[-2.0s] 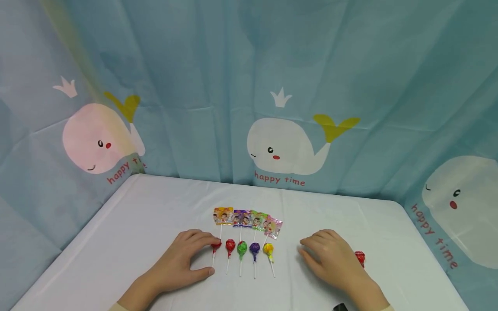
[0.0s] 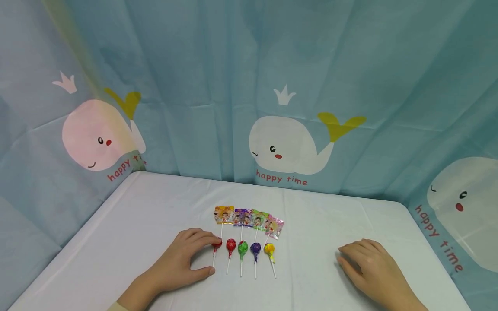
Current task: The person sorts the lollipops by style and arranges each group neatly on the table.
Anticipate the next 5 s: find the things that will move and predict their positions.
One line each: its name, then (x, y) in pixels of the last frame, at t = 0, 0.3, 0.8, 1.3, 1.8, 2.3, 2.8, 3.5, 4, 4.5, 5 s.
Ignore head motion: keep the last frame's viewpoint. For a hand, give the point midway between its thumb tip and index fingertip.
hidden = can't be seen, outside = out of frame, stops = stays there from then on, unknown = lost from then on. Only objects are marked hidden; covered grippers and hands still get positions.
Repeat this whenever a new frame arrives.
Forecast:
round red lollipop: hidden hidden hidden hidden hidden (368, 263) (369, 263) (368, 263) (359, 258) (345, 250) (335, 246)
right hand: (337, 259) (336, 259) (338, 260) (343, 261) (350, 263) (356, 262) (359, 264) (358, 263) (349, 257) (336, 249) (326, 245)

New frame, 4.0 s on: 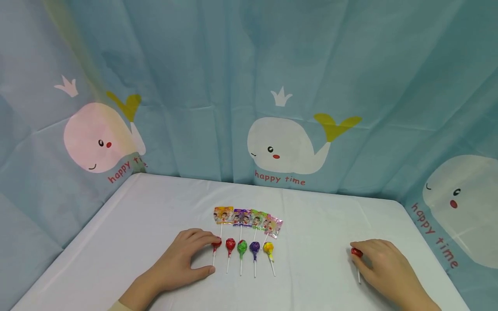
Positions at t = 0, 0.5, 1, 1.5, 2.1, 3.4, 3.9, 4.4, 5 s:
round red lollipop: (356, 255) (342, 248) (332, 244) (319, 240) (311, 239) (295, 239) (291, 242) (283, 248) (281, 250)
right hand: (347, 254) (334, 247) (324, 243) (311, 239) (304, 239) (287, 239) (283, 243) (275, 249) (271, 251)

